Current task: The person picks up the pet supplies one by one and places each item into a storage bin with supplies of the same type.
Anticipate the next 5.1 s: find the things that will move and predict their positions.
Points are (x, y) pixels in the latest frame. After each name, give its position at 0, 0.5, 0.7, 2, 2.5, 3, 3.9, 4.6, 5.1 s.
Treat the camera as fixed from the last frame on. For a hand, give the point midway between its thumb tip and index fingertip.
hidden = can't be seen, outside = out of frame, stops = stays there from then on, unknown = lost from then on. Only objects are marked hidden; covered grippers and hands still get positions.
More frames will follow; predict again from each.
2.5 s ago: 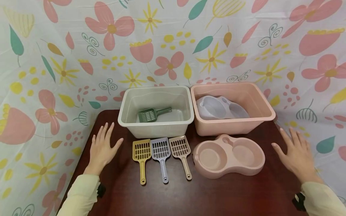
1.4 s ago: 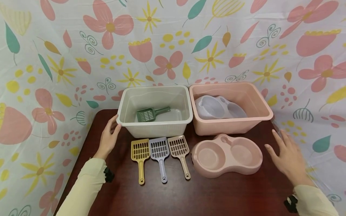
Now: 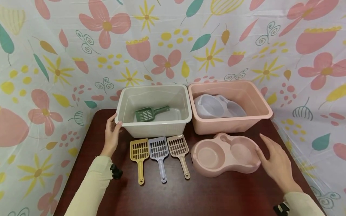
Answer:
right hand: (264, 141) (249, 144) (244, 146) (212, 158) (201, 162) (194, 165) (191, 164) (186, 163) (186, 164)

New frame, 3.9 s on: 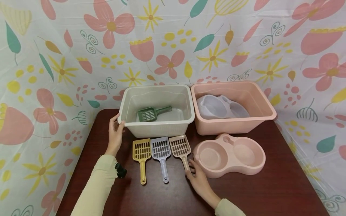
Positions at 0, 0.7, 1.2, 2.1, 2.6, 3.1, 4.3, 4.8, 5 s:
pale pink litter scoop: (181, 149) (181, 151) (181, 151) (181, 151) (183, 148) (184, 147) (186, 127) (184, 118) (182, 114)
right hand: (193, 165) (188, 164) (188, 164) (188, 168) (191, 165) (194, 165) (195, 146) (192, 135) (190, 131)

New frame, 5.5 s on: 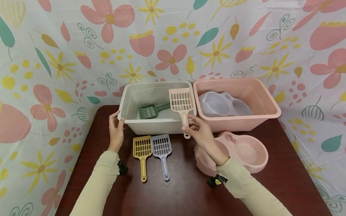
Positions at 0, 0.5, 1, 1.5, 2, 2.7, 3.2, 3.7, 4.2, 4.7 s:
pale pink litter scoop: (182, 104) (181, 99) (179, 94) (178, 94) (177, 95) (176, 100) (170, 113) stops
right hand: (191, 121) (190, 113) (188, 107) (186, 106) (185, 105) (185, 104) (185, 102) (187, 104) (183, 111) (184, 122)

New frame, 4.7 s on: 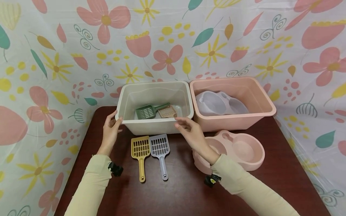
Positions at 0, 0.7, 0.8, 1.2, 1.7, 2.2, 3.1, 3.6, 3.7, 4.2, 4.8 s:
right hand: (181, 122) (178, 141) (177, 144) (175, 153) (174, 161) (172, 164) (167, 164) (167, 165) (167, 165) (167, 166) (168, 169)

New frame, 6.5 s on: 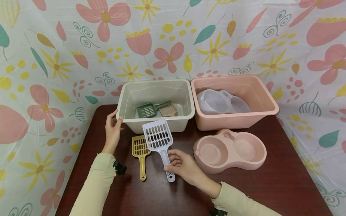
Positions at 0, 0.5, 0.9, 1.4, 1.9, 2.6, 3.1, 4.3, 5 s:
lavender litter scoop: (159, 140) (162, 129) (164, 121) (166, 113) (169, 106) (171, 100) (171, 94) (172, 92) (174, 95)
right hand: (171, 161) (174, 150) (174, 142) (176, 131) (177, 122) (178, 114) (179, 108) (180, 103) (181, 102)

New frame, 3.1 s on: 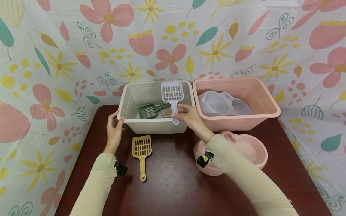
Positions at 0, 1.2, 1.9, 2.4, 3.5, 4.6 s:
lavender litter scoop: (172, 95) (173, 93) (175, 96) (175, 100) (173, 109) (173, 109)
right hand: (180, 109) (181, 104) (182, 103) (183, 101) (183, 102) (171, 124)

